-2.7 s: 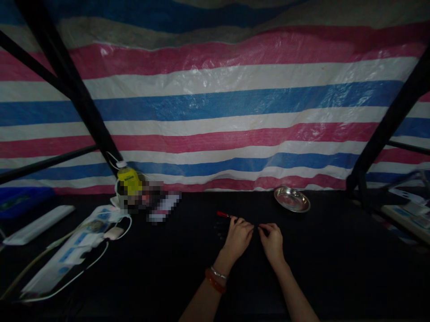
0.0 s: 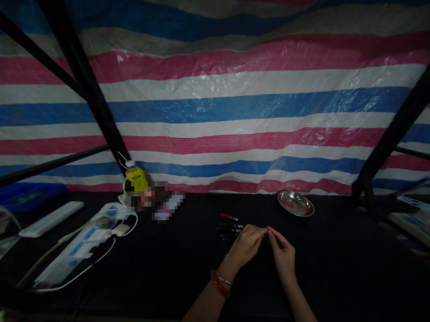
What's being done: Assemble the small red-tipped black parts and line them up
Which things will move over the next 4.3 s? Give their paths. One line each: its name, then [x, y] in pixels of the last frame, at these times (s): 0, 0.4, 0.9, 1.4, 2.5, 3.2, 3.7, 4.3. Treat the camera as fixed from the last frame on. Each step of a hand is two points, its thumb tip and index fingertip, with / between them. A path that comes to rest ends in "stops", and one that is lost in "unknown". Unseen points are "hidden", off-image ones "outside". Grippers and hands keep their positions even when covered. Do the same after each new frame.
red pen: [230, 217] [230, 217] [230, 217] [229, 217] [240, 211] stops
small red pen cap: [267, 231] [258, 227] [248, 213] [247, 217] [255, 213] [255, 214] [255, 216] hidden
left hand: [262, 236]/[271, 231] [256, 228]/[260, 217] [226, 215]/[228, 209] [222, 217]/[227, 214] [237, 214]/[236, 211] [238, 215]/[237, 211] [239, 215]/[238, 212] [237, 213]/[234, 210]
right hand: [269, 233]/[268, 228] [260, 230]/[260, 226] [251, 216]/[251, 215] [251, 219]/[250, 218] [258, 216]/[259, 213] [258, 217]/[259, 214] [257, 217]/[257, 214] [251, 211]/[251, 208]

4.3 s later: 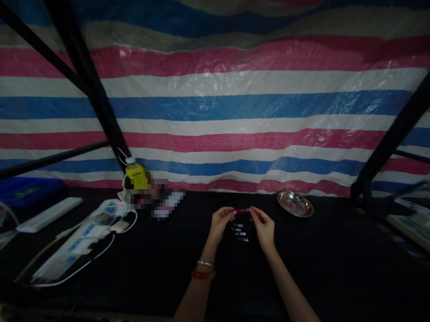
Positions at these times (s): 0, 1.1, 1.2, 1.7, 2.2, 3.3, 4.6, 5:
red pen: [241, 211] [229, 215] [231, 216] [235, 218] [235, 218] [235, 218] stops
left hand: [237, 212]/[234, 210] [218, 211]/[220, 211] [217, 212]/[219, 212] [233, 218]/[232, 211] [232, 224]/[233, 222] [234, 221]/[234, 219] [230, 216]/[231, 216] [224, 210]/[224, 210]
right hand: [250, 210]/[251, 207] [240, 215]/[240, 215] [241, 216]/[241, 215] [245, 218]/[241, 214] [247, 221]/[245, 219] [238, 229]/[239, 227] [243, 236]/[245, 233] [241, 243]/[242, 238]

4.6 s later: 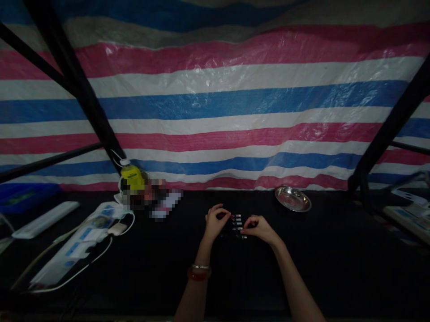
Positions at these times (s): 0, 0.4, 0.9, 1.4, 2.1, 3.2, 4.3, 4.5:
left hand: [228, 214]/[229, 214] [222, 209]/[223, 209] [222, 208]/[223, 209] [212, 207]/[212, 204] [207, 208]/[208, 206] stops
right hand: [241, 233]/[243, 231] [240, 240]/[241, 235] [237, 237]/[238, 233] [255, 212]/[253, 213] [253, 220]/[249, 217] stops

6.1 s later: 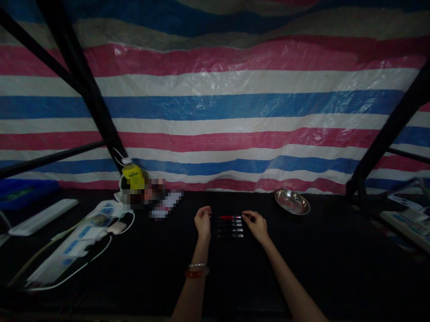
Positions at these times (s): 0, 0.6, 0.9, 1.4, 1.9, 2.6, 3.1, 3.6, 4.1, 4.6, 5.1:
red pen: [230, 217] [229, 217] [233, 212] [250, 201] [243, 204] [234, 209] [230, 213] [232, 215] stops
left hand: [208, 209]/[209, 207] [207, 208]/[209, 207] [208, 208]/[210, 208] [215, 206]/[214, 206] [233, 212]/[230, 205] [228, 208]/[226, 206] [225, 210]/[224, 210] [225, 213]/[226, 214] stops
right hand: [244, 215]/[243, 213] [239, 216]/[238, 216] [242, 211]/[241, 214] [254, 203]/[255, 206] [248, 205]/[248, 206] [244, 211]/[244, 208] [249, 208]/[248, 210] [247, 212]/[245, 210] [256, 211]/[251, 204] [247, 213]/[246, 206] [251, 215]/[245, 210]

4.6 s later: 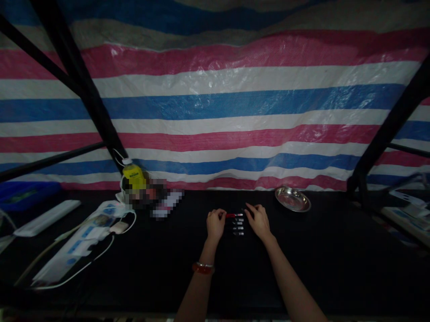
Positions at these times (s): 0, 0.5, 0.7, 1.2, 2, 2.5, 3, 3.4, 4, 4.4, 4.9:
black pen with silver band: [233, 221] [233, 221] [233, 221] [233, 221] [233, 221] [233, 219] [233, 219] [243, 199] [246, 203] [235, 210] [233, 217]
right hand: [248, 211]/[246, 204] [251, 213]/[246, 208] [252, 213]/[246, 208] [253, 213]/[247, 210] [240, 219]/[239, 219] [240, 219]/[240, 219] [241, 220]/[241, 219] [251, 208]/[249, 207] [252, 208]/[250, 209] [243, 213]/[241, 212] [240, 218]/[239, 217]

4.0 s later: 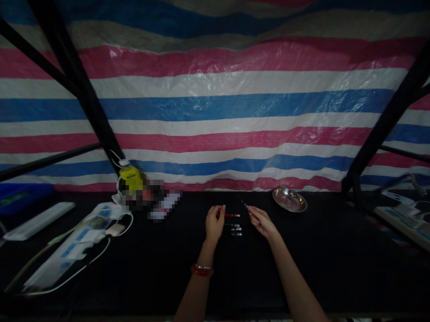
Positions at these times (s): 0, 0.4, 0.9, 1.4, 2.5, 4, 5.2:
black pen with silver band: [244, 204] [233, 211] [231, 218] stops
left hand: [224, 207]/[226, 210] [227, 209]/[226, 216] [224, 214]/[222, 222] [225, 216]/[221, 223] [218, 214]/[217, 217] [216, 217]/[217, 220] [217, 217]/[218, 221]
right hand: [250, 209]/[248, 210] [240, 214]/[239, 213] [238, 219]/[237, 218] [238, 220]/[237, 219] [250, 219]/[248, 214] [240, 227]/[239, 225] [240, 228]/[239, 227]

